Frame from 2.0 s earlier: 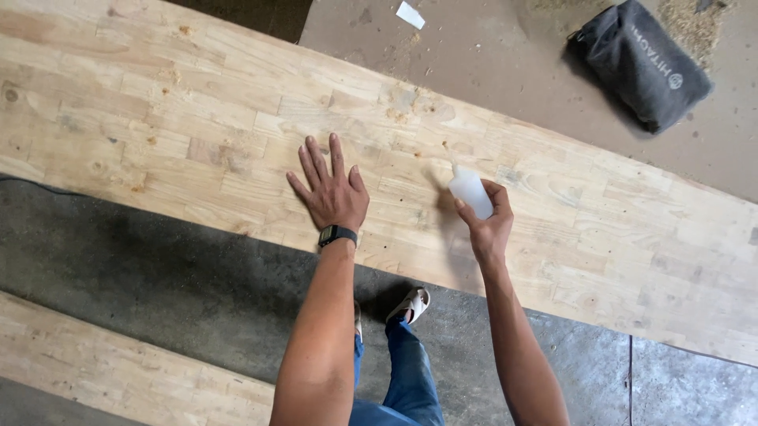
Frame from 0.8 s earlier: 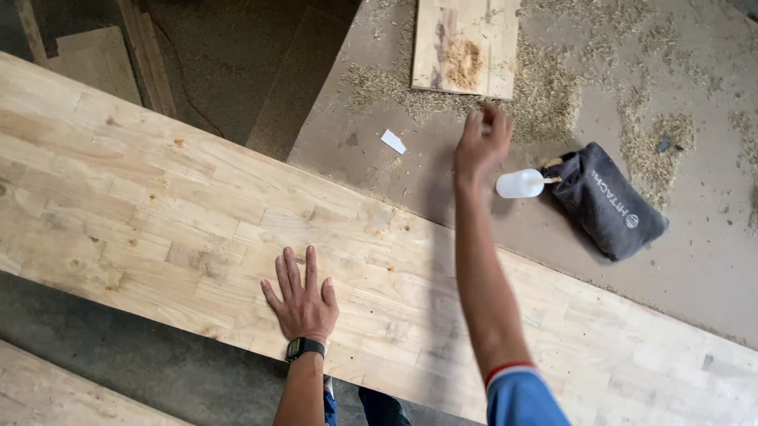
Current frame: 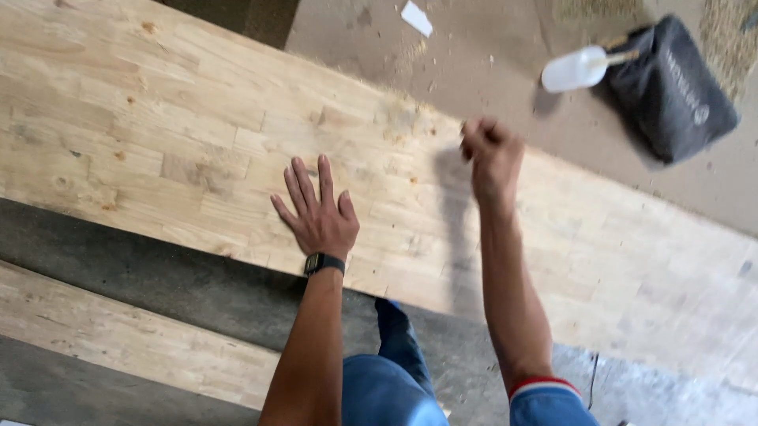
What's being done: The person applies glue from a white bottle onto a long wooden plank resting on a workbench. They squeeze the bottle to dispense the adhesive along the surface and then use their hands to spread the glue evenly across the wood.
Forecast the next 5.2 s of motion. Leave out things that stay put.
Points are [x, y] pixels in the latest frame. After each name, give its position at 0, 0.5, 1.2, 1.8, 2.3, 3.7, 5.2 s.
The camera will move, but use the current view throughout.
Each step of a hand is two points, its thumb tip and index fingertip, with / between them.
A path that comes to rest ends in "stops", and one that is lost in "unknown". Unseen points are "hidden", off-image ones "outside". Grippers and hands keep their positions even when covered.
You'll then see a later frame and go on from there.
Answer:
left hand: [346, 191]/[323, 159] [346, 192]/[322, 159] [346, 192]/[323, 160] [346, 192]/[324, 160] [346, 193]/[323, 161] [391, 213]/[346, 166] [395, 220]/[353, 167]
right hand: [464, 125]/[466, 134] [395, 227]/[394, 226] [378, 252]/[385, 231] [381, 251]/[391, 227] [384, 248]/[392, 224] [503, 256]/[534, 247] [502, 258]/[536, 247]

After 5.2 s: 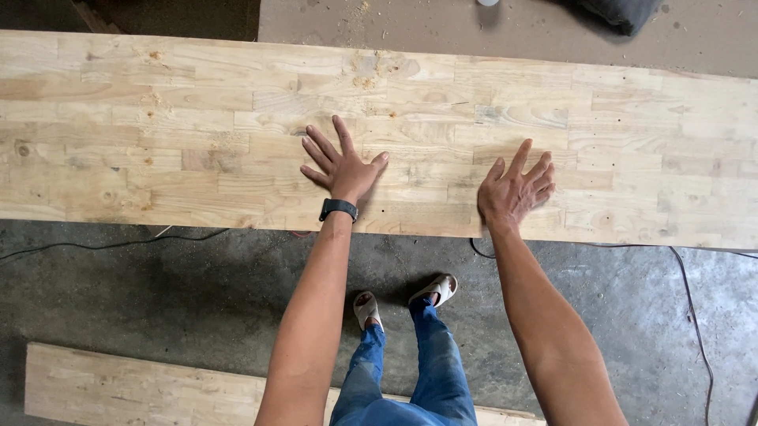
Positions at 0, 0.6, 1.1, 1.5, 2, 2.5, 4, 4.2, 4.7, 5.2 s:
white plastic glue bottle: [488, 2] [488, 2] [488, 2] outside [330, 164] [302, 170] [327, 164] [332, 159] [338, 159] [341, 156]
left hand: [386, 155]/[334, 118] [372, 148]/[333, 117] [474, 14]/outside outside [348, 172]/[333, 138] [324, 171]/[290, 153] [343, 170]/[331, 147] [340, 161]/[343, 142] [340, 158]/[354, 143] [340, 156]/[359, 141]
right hand: [499, 162]/[529, 142] [498, 162]/[528, 141] [500, 162]/[533, 140] [501, 162]/[531, 141] [500, 164]/[529, 143] [471, 173]/[479, 144] [494, 171]/[517, 149] stops

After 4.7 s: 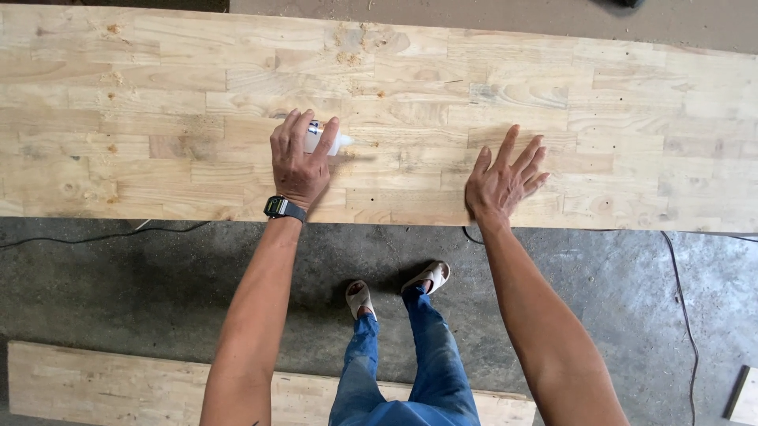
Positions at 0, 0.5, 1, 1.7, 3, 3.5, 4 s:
white plastic glue bottle: [320, 138] [323, 135] [326, 132] [327, 128] [284, 65] stops
left hand: [321, 137]/[336, 120] [321, 135]/[341, 117] [322, 132]/[345, 116] [321, 130]/[344, 112] [364, 54]/[358, 26] [342, 163]/[344, 135] [343, 151]/[340, 116]

